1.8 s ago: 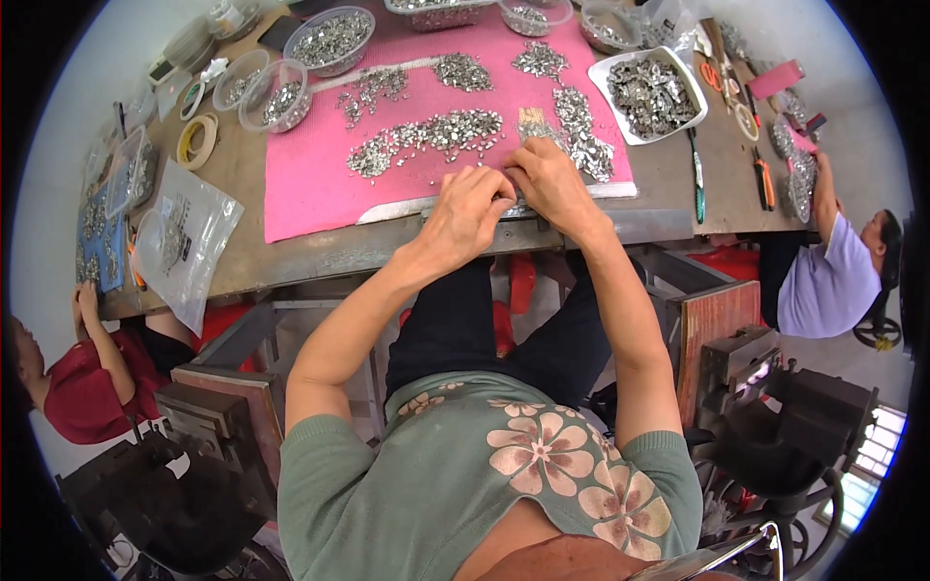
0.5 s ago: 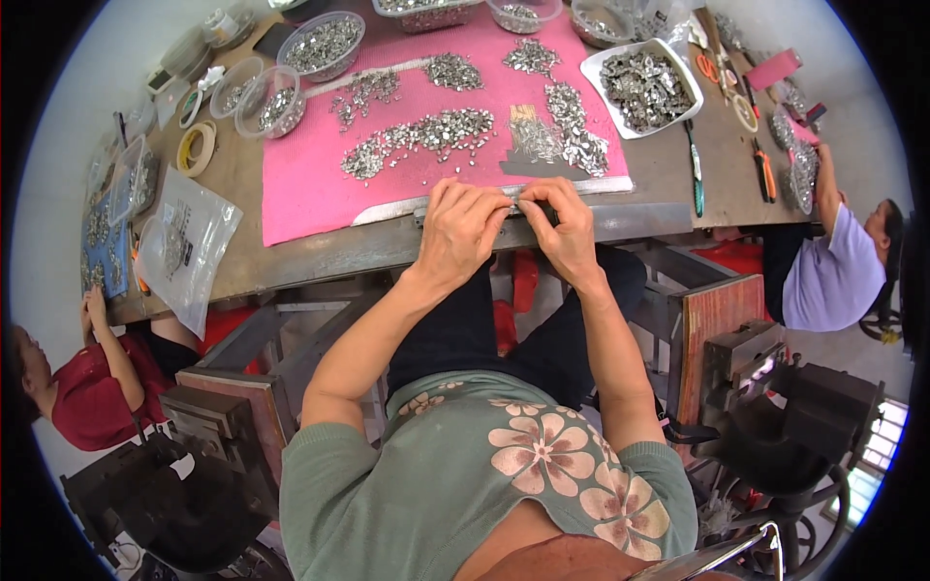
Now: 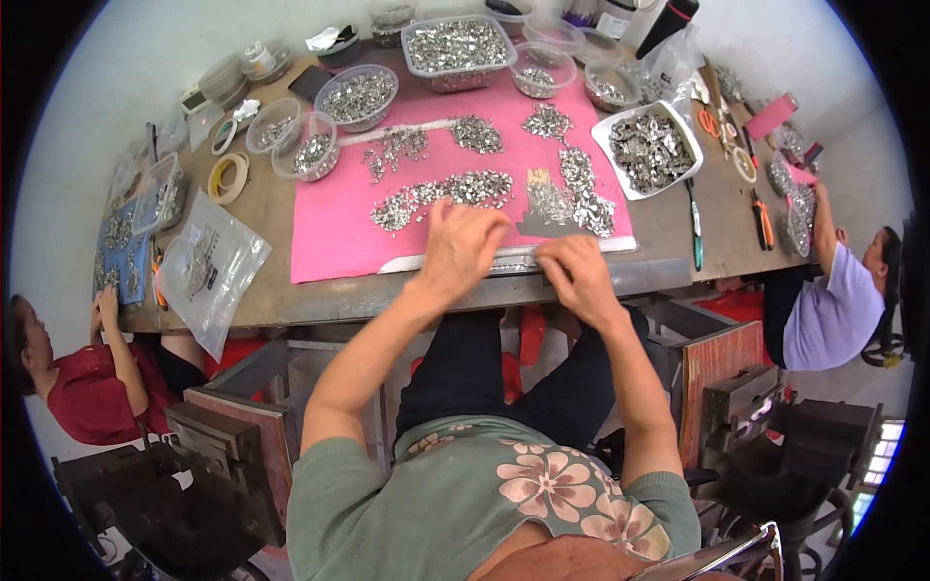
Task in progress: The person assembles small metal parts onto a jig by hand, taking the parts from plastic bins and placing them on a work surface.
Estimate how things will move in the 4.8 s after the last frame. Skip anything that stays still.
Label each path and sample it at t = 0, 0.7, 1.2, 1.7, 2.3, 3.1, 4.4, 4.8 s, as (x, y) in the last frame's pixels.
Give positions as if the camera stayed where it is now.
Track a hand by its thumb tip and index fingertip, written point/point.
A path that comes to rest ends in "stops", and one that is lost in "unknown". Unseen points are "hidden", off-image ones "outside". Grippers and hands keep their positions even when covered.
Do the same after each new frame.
small silver metal piece: hidden (498, 153) (524, 181) (526, 259) (522, 260) hidden hidden hidden
small silver metal piece: hidden hidden hidden (484, 138) (511, 187) (509, 221) (517, 258) (522, 257)
left hand: (502, 228)/(504, 219) (478, 138)/(477, 129) (493, 153)/(488, 147) (484, 137)/(477, 134) (505, 188)/(504, 183) (507, 227)/(508, 222) (510, 260)/(509, 254) (510, 264)/(511, 256)
right hand: (542, 258)/(540, 247) (500, 153)/(513, 149) (527, 184)/(532, 184) (530, 259)/(532, 257) (526, 262)/(530, 257) (533, 209)/(536, 207) (534, 266)/(536, 259) (536, 266)/(536, 257)

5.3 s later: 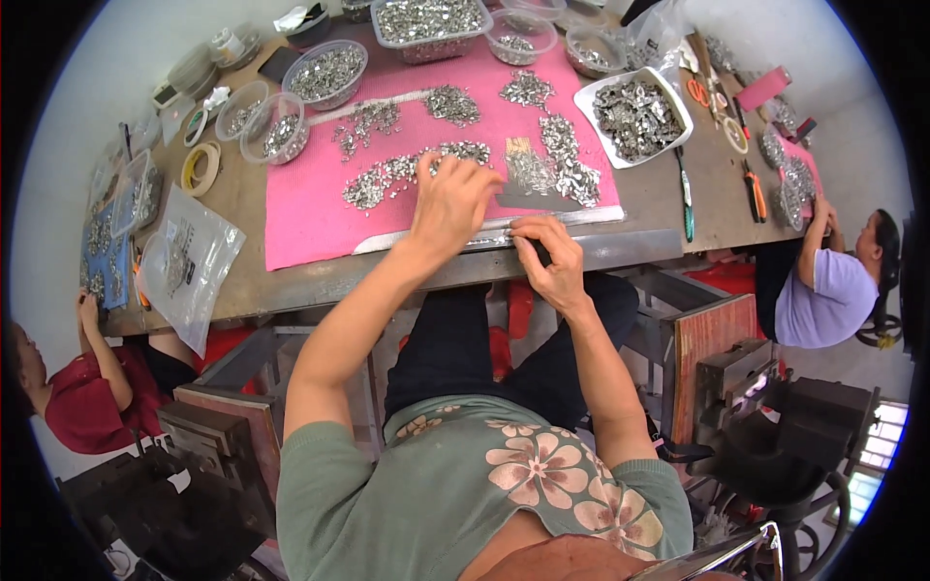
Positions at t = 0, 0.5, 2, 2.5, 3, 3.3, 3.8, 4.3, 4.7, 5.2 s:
small silver metal piece: hidden (504, 152) (500, 231) (501, 232) (500, 231) (499, 232) (503, 228) (507, 225) hidden hidden
left hand: (493, 191)/(496, 184) (502, 160)/(500, 154) (491, 236)/(489, 231) (488, 238)/(489, 232) (486, 232)/(485, 226) (486, 228)/(483, 225) (476, 225)/(472, 224) (495, 227)/(504, 235) (474, 253)/(467, 226) (474, 250)/(468, 223)

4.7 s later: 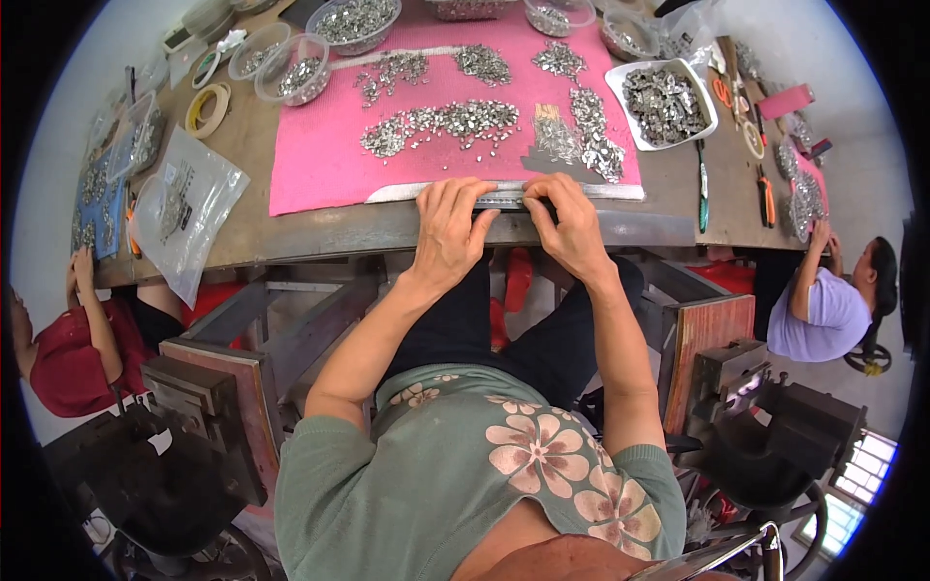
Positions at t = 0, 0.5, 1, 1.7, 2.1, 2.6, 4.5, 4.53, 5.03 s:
left hand: (492, 214)/(489, 185) (492, 211)/(490, 182) (490, 209)/(487, 181) (390, 84)/(387, 64) (395, 90)/(395, 71) (384, 121)/(383, 109) (395, 90)/(395, 61) (398, 88)/(398, 62) (398, 78)/(399, 68)
right hand: (531, 202)/(533, 194) (529, 203)/(526, 194) (550, 198)/(548, 185) (431, 84)/(441, 78) (420, 81)/(429, 74) (421, 120)/(413, 106) (420, 79)/(421, 72) stops

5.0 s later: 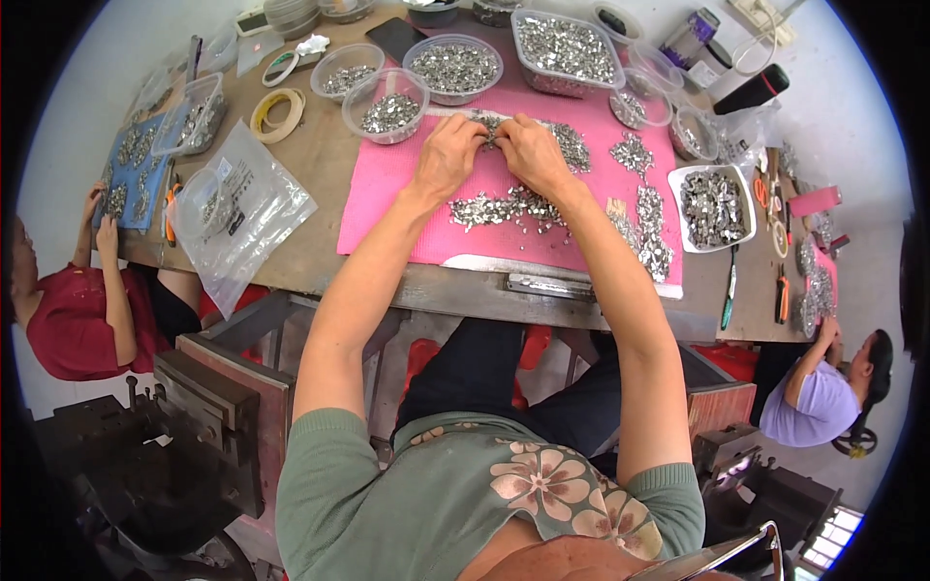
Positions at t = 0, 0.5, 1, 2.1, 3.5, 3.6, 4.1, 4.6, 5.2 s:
small silver metal pieces: (484, 135) (535, 212) (516, 219) (492, 242) (534, 277) (533, 279) hidden hidden hidden
left hand: (479, 137)/(482, 128) (526, 214)/(529, 208) (510, 224)/(511, 217) (484, 243)/(486, 238) (524, 282)/(527, 275) (526, 283)/(529, 277) (504, 237)/(498, 231) (500, 232)/(500, 223) (532, 279)/(534, 271)
right hand: (499, 141)/(503, 136) (573, 243)/(573, 238) (584, 248)/(581, 237) (544, 282)/(546, 275) (576, 250)/(574, 242) (573, 250)/(572, 243) (579, 247)/(579, 243) (579, 253)/(576, 246) (579, 261)/(583, 255)

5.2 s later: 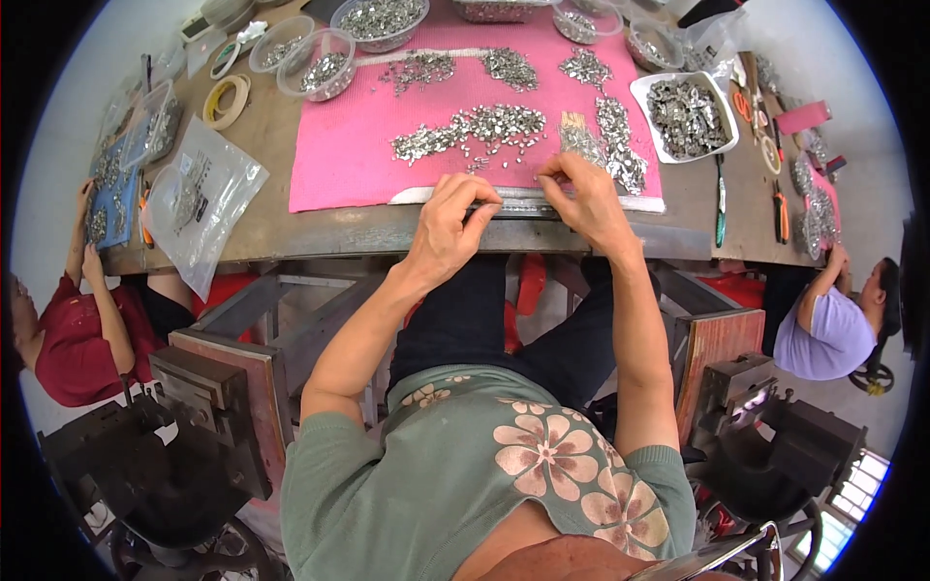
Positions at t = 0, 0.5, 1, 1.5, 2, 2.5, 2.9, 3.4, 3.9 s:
left hand: (492, 206)/(492, 197) (492, 209)/(492, 197) (496, 209)/(496, 196) (496, 210)/(496, 203) (490, 210)/(492, 199) (491, 214)/(493, 202) (491, 218)/(492, 189) (473, 185)/(459, 173) (457, 169)/(453, 163)
right hand: (542, 183)/(546, 176) (513, 207)/(516, 201) (517, 207)/(518, 200) (542, 176)/(544, 170) (537, 176)/(543, 171) (542, 178)/(544, 172) (521, 203)/(522, 197) (517, 192)/(512, 185) (505, 167)/(506, 163)

